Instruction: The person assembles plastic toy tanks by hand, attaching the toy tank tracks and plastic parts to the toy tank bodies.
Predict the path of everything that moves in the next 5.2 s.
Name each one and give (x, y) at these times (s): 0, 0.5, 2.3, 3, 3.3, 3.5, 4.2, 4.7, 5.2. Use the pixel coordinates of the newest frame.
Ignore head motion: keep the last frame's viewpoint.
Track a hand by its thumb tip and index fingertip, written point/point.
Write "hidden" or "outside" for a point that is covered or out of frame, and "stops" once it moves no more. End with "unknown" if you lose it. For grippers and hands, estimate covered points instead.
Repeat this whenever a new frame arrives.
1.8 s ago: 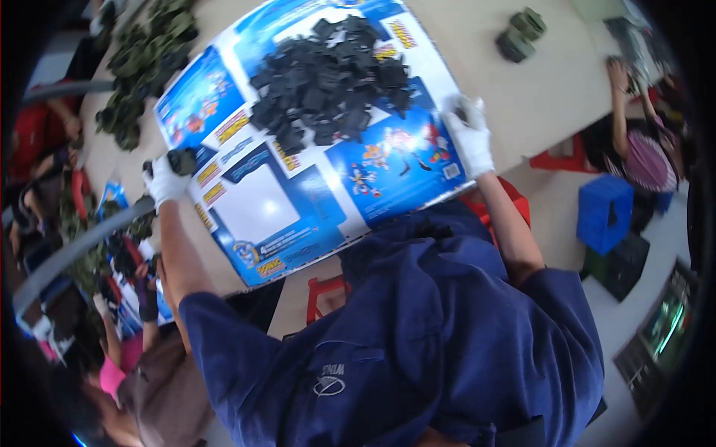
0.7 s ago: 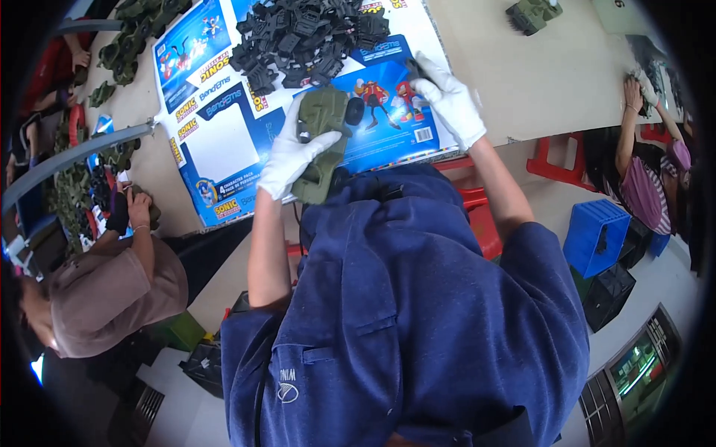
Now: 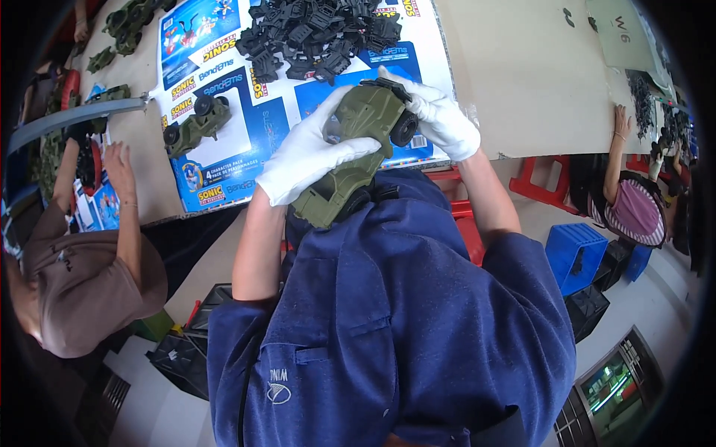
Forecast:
green toy vehicle body: (352, 152) (351, 145) (492, 59) (577, 60) hidden hidden hidden hidden hidden
green toy vehicle body: (197, 124) (197, 124) (204, 119) (298, 133) (298, 133) (306, 137) (344, 160) (351, 157) (356, 159)
black plastic grille part: hidden hidden hidden (405, 52) (407, 100) (396, 100) (391, 82) (384, 89) (359, 85)
left hand: (376, 143)/(359, 90) (370, 141)/(342, 85) (222, 125)/(188, 115) (311, 131)/(281, 103) (310, 126)/(276, 100) (321, 132)/(305, 100) (358, 151)/(348, 113) (366, 147)/(358, 113) (345, 119)/(322, 61)
right hand: (413, 103)/(380, 76) (403, 97)/(380, 69) (519, 79)/(543, 93) (413, 56)/(418, 62) (431, 106)/(438, 97) (416, 110)/(397, 106) (416, 69)/(380, 71) (407, 89)/(373, 79) (366, 162)/(354, 71)

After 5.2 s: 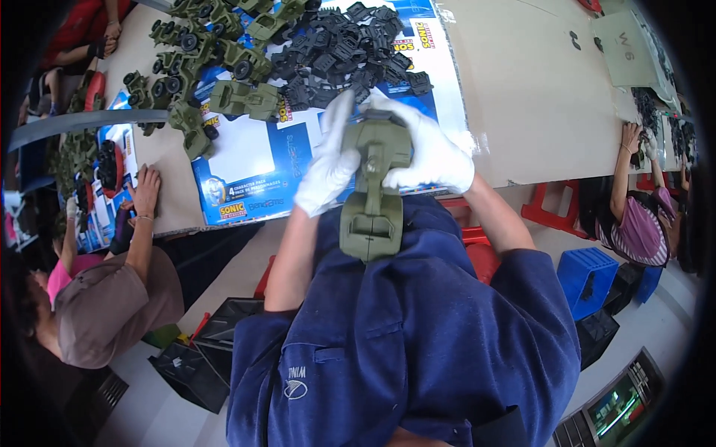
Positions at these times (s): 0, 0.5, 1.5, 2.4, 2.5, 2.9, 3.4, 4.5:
green toy vehicle body: (375, 184) (366, 196) (563, 77) (563, 77) (563, 77) (563, 77) hidden hidden
green toy vehicle body: (246, 101) (246, 101) (294, 147) (350, 177) (357, 177) (362, 179) (374, 167) (503, 82)
black plastic grille part: (378, 115) (364, 129) hidden hidden hidden hidden hidden hidden
black plastic grille part: (420, 83) (420, 83) (420, 81) (387, 110) (387, 108) (392, 115) (393, 102) hidden
left hand: (366, 147)/(346, 92) (358, 147)/(356, 119) (306, 147)/(273, 125) (365, 172)/(340, 131) (373, 171)/(348, 131) (377, 170)/(353, 131) (375, 158)/(345, 112) (268, 75)/(237, 57)
right hand: (383, 187)/(375, 103) (364, 170)/(373, 111) (408, 85)/(424, 81) (400, 121)/(380, 99) (410, 120)/(386, 102) (417, 125)/(388, 105) (392, 165)/(388, 88) (514, 99)/(528, 100)

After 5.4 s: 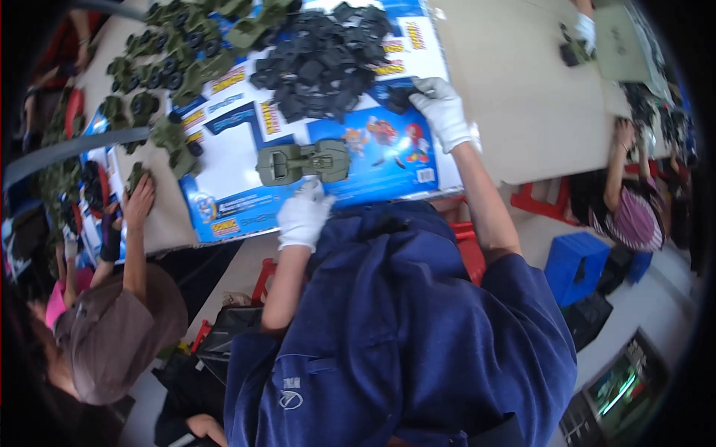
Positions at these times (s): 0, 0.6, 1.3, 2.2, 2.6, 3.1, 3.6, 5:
green toy vehicle body: (303, 162) (344, 172) (374, 206) (357, 198) (335, 201) (345, 209) (352, 213) (367, 223)
black plastic grille part: (399, 99) (425, 141) (395, 127) (339, 142) stops
black plastic grille part: hidden (408, 104) (408, 104) (408, 104) (401, 98) (409, 109) (390, 144) (365, 144)
left hand: (331, 200)/(313, 181) (347, 196)/(336, 133) (369, 174)/(355, 142) (373, 193)/(363, 157) (345, 195)/(338, 163) (356, 218)/(349, 163) (365, 214)/(364, 167) (356, 170)/(353, 125)
right hand: (413, 96)/(414, 86) (427, 149)/(432, 123) (409, 136)/(384, 114) (397, 117)/(382, 120) (388, 102)/(412, 82) (406, 110)/(404, 92) (403, 159)/(375, 130) (376, 217)/(370, 124)

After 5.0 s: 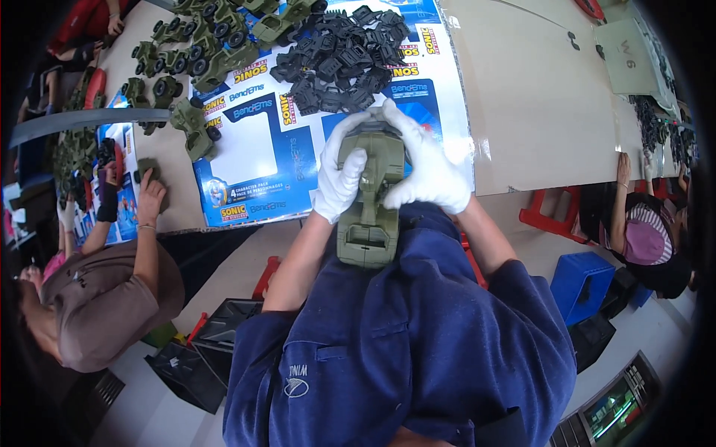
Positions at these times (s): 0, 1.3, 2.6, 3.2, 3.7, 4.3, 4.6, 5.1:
green toy vehicle body: (370, 196) (352, 187) (370, 149) (380, 193) (380, 219) (378, 225) (373, 188) (463, 127)
black plastic grille part: (374, 127) (363, 131) (428, 153) (411, 196) (409, 216) (409, 224) hidden hidden
left hand: (364, 151)/(365, 114) (350, 145)/(357, 125) (386, 182)/(412, 136) (351, 219)/(363, 164) (356, 245)/(363, 195) (351, 229)/(357, 211) (359, 222)/(357, 159) (369, 110)/(357, 96)
right hand: (381, 201)/(380, 113) (361, 177)/(381, 116) (438, 165)/(397, 112) (403, 205)/(417, 214) (401, 215)/(410, 232) (403, 223)/(417, 243) (406, 189)/(408, 208) (473, 137)/(466, 129)

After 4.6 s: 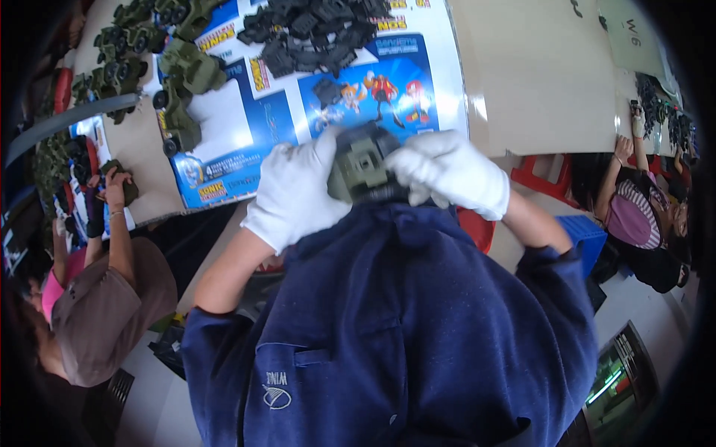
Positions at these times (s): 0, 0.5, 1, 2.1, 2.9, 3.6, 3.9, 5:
green toy vehicle body: (358, 168) (458, 84) (559, 56) hidden hidden hidden hidden hidden
green toy vehicle body: (177, 118) (177, 118) (198, 136) (274, 160) (336, 169) (344, 164) (346, 169) (383, 189)
black plastic grille part: (327, 92) (327, 92) (327, 92) (373, 110) (378, 94) stops
left hand: (343, 194)/(337, 124) (348, 67)/(334, 52) (203, 135)/(199, 132) (271, 173)/(273, 143) (356, 164)/(328, 102) (365, 159)/(332, 100) (371, 159)/(336, 98) (384, 133)/(361, 80)
right hand: (396, 156)/(399, 176) (467, 95)/(458, 86) (345, 100)/(346, 76) (384, 124)/(366, 99) (398, 101)/(370, 79) (400, 111)/(376, 80) (401, 115)/(381, 85) (382, 176)/(386, 70)

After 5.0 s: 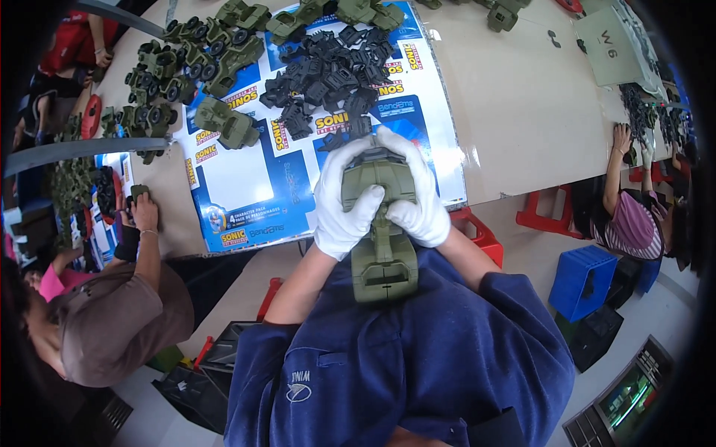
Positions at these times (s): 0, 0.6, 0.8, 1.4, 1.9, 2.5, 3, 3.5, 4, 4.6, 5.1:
green toy vehicle body: (381, 227) (447, 146) (491, 103) (521, 92) (521, 92) hidden hidden hidden hidden hidden hidden
green toy vehicle body: (226, 123) (226, 123) (225, 116) (261, 170) (275, 199) (324, 211) (345, 215) (350, 213) (356, 209) (360, 222) (354, 209)
black plastic grille part: hidden hidden hidden hidden (387, 141) (381, 142) (376, 146) (375, 147) (375, 136) (369, 152) (365, 147)
left hand: (385, 186)/(366, 144) (357, 138)/(345, 126) (262, 127)/(246, 117) (278, 207)/(262, 178) (293, 186)/(263, 166) (339, 196)/(319, 152) (366, 199)/(350, 155) (371, 204)/(350, 153) (379, 192)/(347, 146) (367, 178)/(355, 141) (360, 166)/(359, 139)
right hand: (383, 219)/(385, 135) (472, 113)/(464, 113) (530, 121)/(518, 123) (379, 143)/(386, 119) (389, 146)/(385, 129) (389, 156)/(386, 127) (394, 162)/(373, 138) (399, 165)/(373, 142) (395, 148)/(377, 129) (368, 227)/(368, 132) (366, 184)/(379, 127)

